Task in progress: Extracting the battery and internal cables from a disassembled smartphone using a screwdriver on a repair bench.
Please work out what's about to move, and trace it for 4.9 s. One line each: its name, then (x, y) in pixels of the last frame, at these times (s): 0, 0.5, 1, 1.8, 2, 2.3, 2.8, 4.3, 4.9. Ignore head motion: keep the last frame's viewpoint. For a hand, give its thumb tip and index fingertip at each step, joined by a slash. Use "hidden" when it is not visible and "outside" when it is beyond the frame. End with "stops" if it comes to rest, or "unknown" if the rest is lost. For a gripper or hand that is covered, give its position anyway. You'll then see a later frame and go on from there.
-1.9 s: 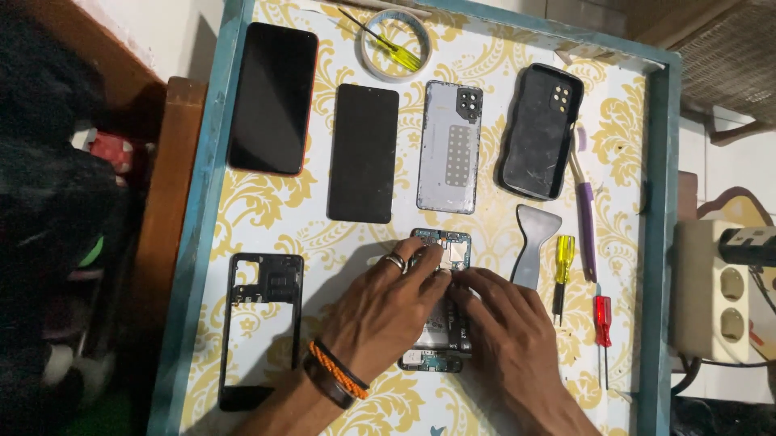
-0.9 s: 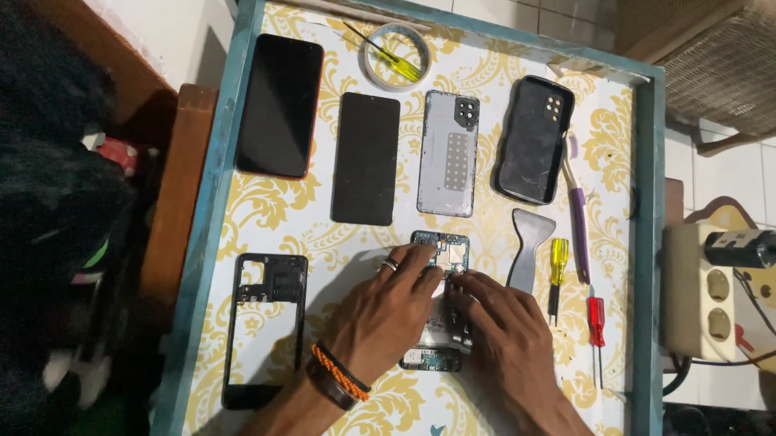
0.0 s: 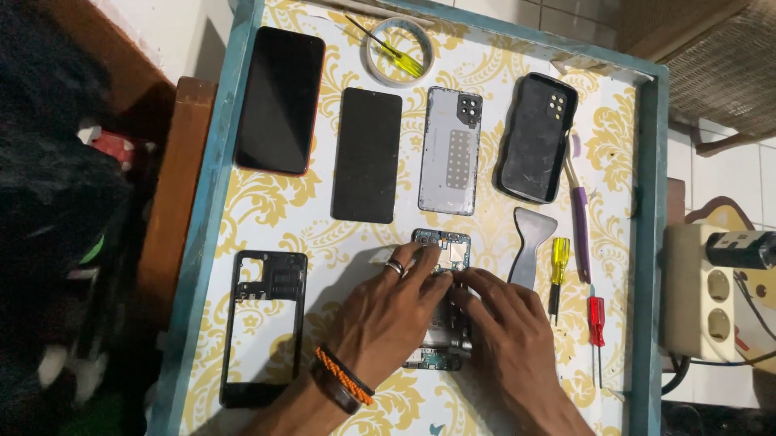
left hand: (425, 292)/(442, 276) (420, 298)/(443, 272) (431, 292)/(440, 273) (434, 297)/(445, 277) (429, 300)/(444, 272) (425, 317)/(446, 268) (417, 302)/(447, 270) (430, 304)/(444, 281) (426, 300)/(443, 281)
right hand: (469, 310)/(452, 285) (458, 323)/(457, 297) (470, 319)/(456, 300) (473, 318)/(457, 303) (472, 319)/(457, 301) (470, 356)/(467, 325) (479, 382)/(472, 360) (461, 372)/(452, 356) (470, 383)/(461, 353)

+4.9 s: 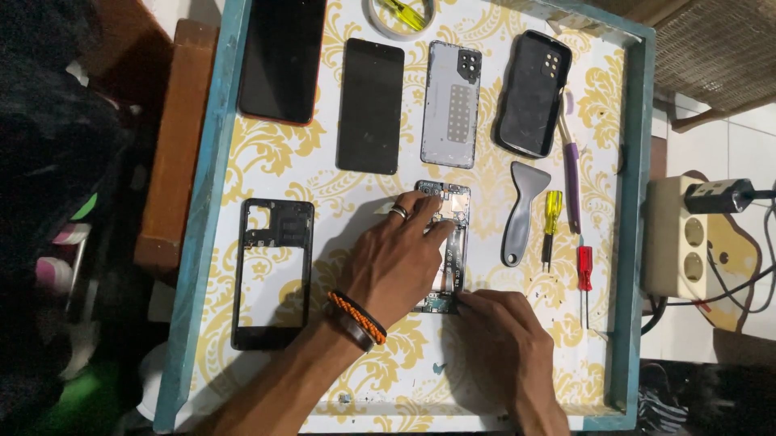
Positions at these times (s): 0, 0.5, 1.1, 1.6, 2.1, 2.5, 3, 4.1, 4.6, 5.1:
left hand: (431, 246)/(446, 229) (430, 251)/(446, 229) (432, 249)/(446, 229) (431, 247)/(447, 228) (430, 247)/(445, 229) (431, 247)/(443, 231) (434, 249)/(446, 229) (436, 252)/(446, 235) (435, 252)/(446, 233) (414, 310)/(441, 283)
right hand: (472, 323)/(464, 297) (461, 318)/(462, 298) (466, 324)/(462, 301) (466, 324)/(459, 304) (471, 325)/(459, 302) (456, 329)/(455, 305) (451, 337)/(452, 304) (451, 306)/(455, 294) (451, 312)/(453, 291) (463, 302)/(454, 286)

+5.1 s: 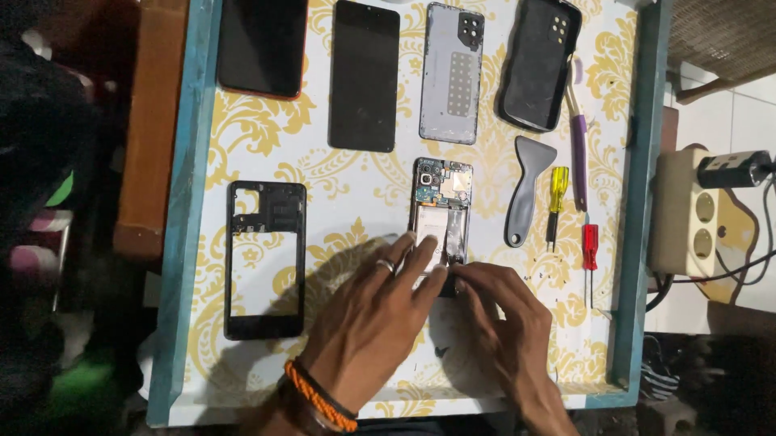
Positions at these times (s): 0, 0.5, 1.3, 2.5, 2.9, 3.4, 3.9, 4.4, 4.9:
left hand: (412, 295)/(440, 267) (429, 314)/(446, 286) (428, 307)/(440, 282) (448, 292)/(440, 266) (425, 317)/(437, 281) (427, 318)/(437, 284) (414, 312)/(414, 269) (436, 314)/(433, 264) (436, 320)/(435, 261)
right hand: (462, 286)/(454, 269) (466, 297)/(461, 285) (463, 320)/(458, 291) (463, 317)/(453, 286) (462, 323)/(457, 288) (462, 324)/(452, 288) (476, 313)/(481, 270) (461, 296)/(455, 265) (476, 308)/(463, 280)

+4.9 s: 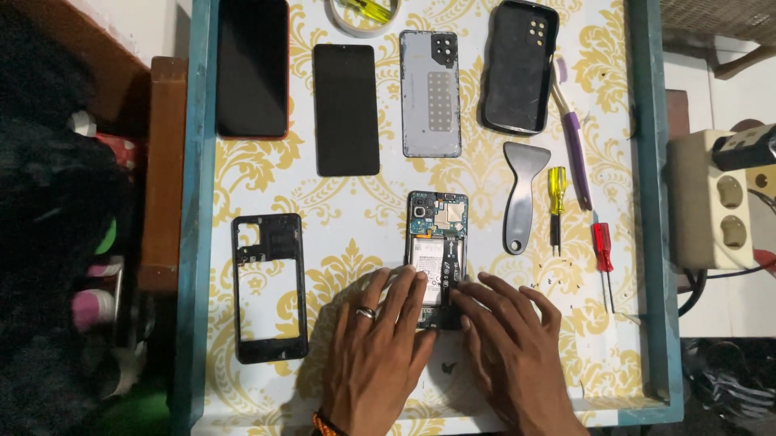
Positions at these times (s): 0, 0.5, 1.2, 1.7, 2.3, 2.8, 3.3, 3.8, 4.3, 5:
left hand: (435, 335)/(426, 276) (438, 330)/(423, 276) (439, 326)/(449, 269) (438, 326)/(449, 275) (437, 328)/(448, 278) (441, 320)/(438, 284) (440, 324)/(457, 269) (435, 327)/(460, 292) (440, 326)/(460, 302) (442, 329)/(456, 281)
right hand: (469, 321)/(452, 294) (503, 339)/(484, 304) (481, 334)/(462, 301) (479, 333)/(460, 306) (480, 328)/(464, 305) (474, 331)/(461, 308) (488, 328)/(468, 310) (495, 321)/(477, 306) (479, 316)/(468, 266) (522, 313)/(514, 276)

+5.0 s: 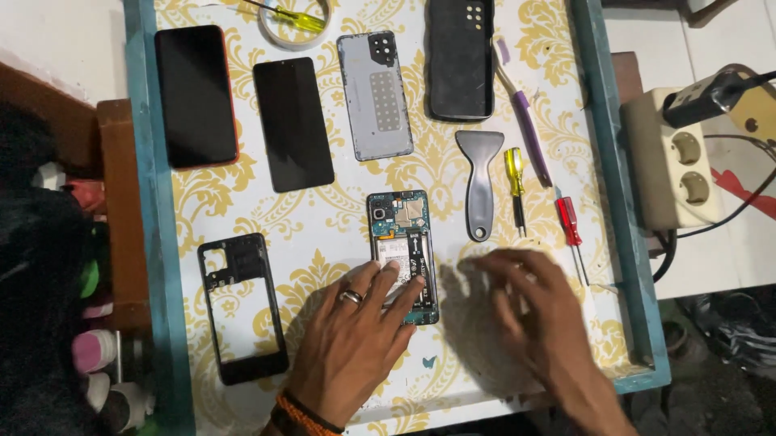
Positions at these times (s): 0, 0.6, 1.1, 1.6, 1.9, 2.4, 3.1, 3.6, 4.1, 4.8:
red-handled screwdriver: (571, 234) (576, 222) (510, 244) (453, 246) (453, 254) (442, 270) (450, 283) (440, 262) (442, 264) (434, 264)
left hand: (414, 328)/(420, 278) (414, 330)/(421, 285) (412, 329)/(420, 286) (411, 330)/(419, 286) (410, 326)/(418, 287) (410, 329)/(418, 288) (415, 328)/(405, 265) (414, 327)/(403, 239) (408, 328)/(408, 246) (408, 328)/(409, 247)
right hand: (493, 301)/(478, 265) (570, 227)/(585, 198) (524, 265)/(528, 258) (488, 263)/(460, 238) (477, 279)/(449, 252) (474, 294)/(450, 269) (469, 306)/(453, 292) (465, 280)/(447, 268) (469, 283)/(458, 262) (439, 280)/(433, 261)

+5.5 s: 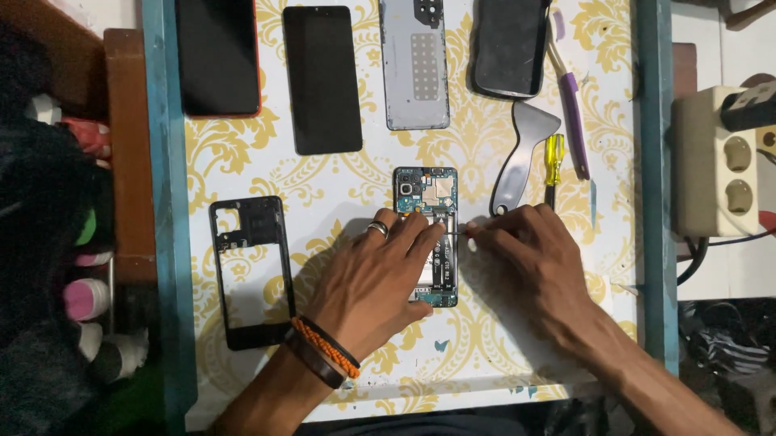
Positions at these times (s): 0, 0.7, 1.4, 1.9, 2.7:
red-handled screwdriver: (466, 233) (469, 274) (468, 281) (493, 277) (642, 237)
left hand: (427, 309)/(437, 225) (428, 308)/(440, 224) (431, 308)/(439, 228) (430, 310)/(442, 224) (450, 315)/(446, 250)
right hand: (460, 252)/(460, 234) (483, 291)/(468, 269) (486, 299)/(478, 282) (527, 307)/(500, 271) (652, 267)/(655, 233)

